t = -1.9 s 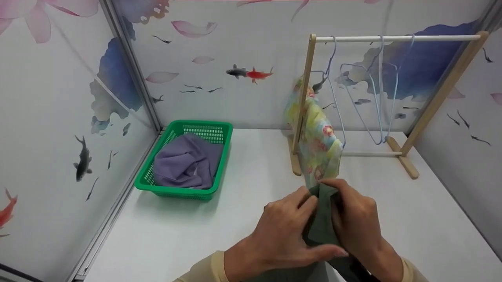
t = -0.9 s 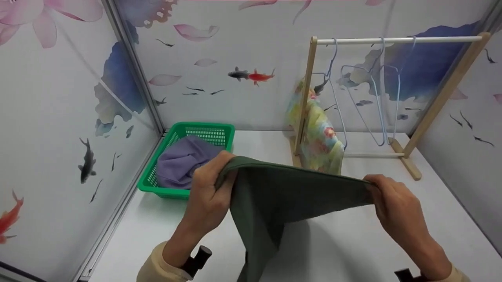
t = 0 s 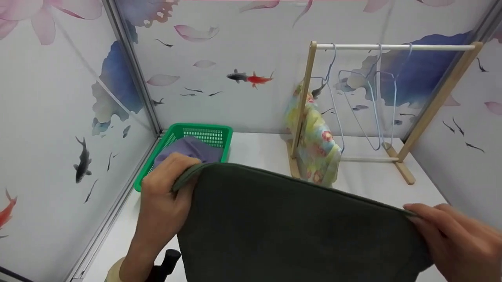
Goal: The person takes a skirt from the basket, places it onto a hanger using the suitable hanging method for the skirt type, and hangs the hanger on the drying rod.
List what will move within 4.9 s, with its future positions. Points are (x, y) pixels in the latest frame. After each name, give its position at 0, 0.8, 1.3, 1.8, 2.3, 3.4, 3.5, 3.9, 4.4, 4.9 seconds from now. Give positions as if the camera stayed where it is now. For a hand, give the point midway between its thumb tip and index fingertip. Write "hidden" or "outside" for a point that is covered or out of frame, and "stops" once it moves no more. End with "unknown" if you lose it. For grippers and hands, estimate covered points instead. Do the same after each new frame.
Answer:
dark green skirt: (302, 235) (279, 228) stops
left hand: (211, 168) (239, 176) (256, 205) unknown
right hand: (409, 212) (325, 190) (315, 203) (312, 210) (311, 209) (327, 203) (330, 199) (346, 178) (380, 136) (378, 134)

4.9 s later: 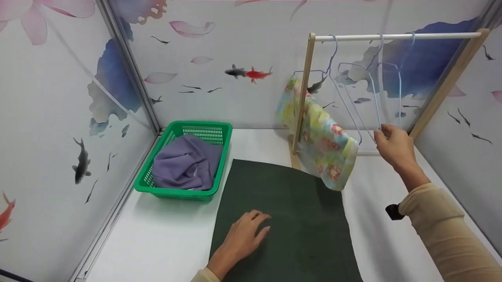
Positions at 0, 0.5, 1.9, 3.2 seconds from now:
light blue wire hanger: (369, 96) (370, 95) (381, 88) (374, 169)
right hand: (381, 127) (376, 127) (380, 129) (378, 210)

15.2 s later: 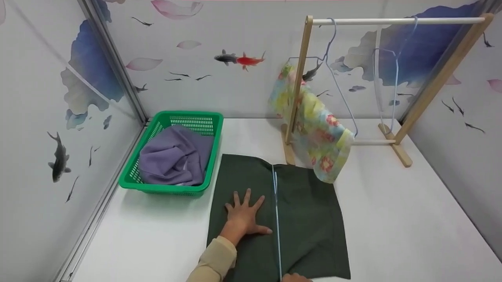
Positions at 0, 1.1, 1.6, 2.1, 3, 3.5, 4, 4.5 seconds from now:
dark green skirt: (278, 221) (275, 223) (277, 216) (286, 230) (301, 221) (308, 222) (310, 230) (320, 249)
light blue wire hanger: hidden (281, 205) (300, 188) (308, 181) (308, 164) (303, 168) (312, 178) (317, 194)
left hand: (271, 213) (279, 205) (277, 187) (244, 142) (229, 160) (224, 167) (235, 171) (248, 174)

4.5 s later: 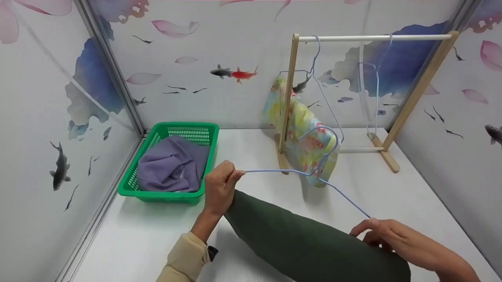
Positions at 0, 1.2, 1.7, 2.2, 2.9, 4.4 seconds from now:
dark green skirt: (310, 247) hidden hidden hidden (394, 133) (370, 134)
light blue wire hanger: (306, 194) hidden hidden hidden (415, 75) (391, 89)
left hand: (242, 178) (241, 186) (241, 190) (239, 193) (230, 202) (232, 215)

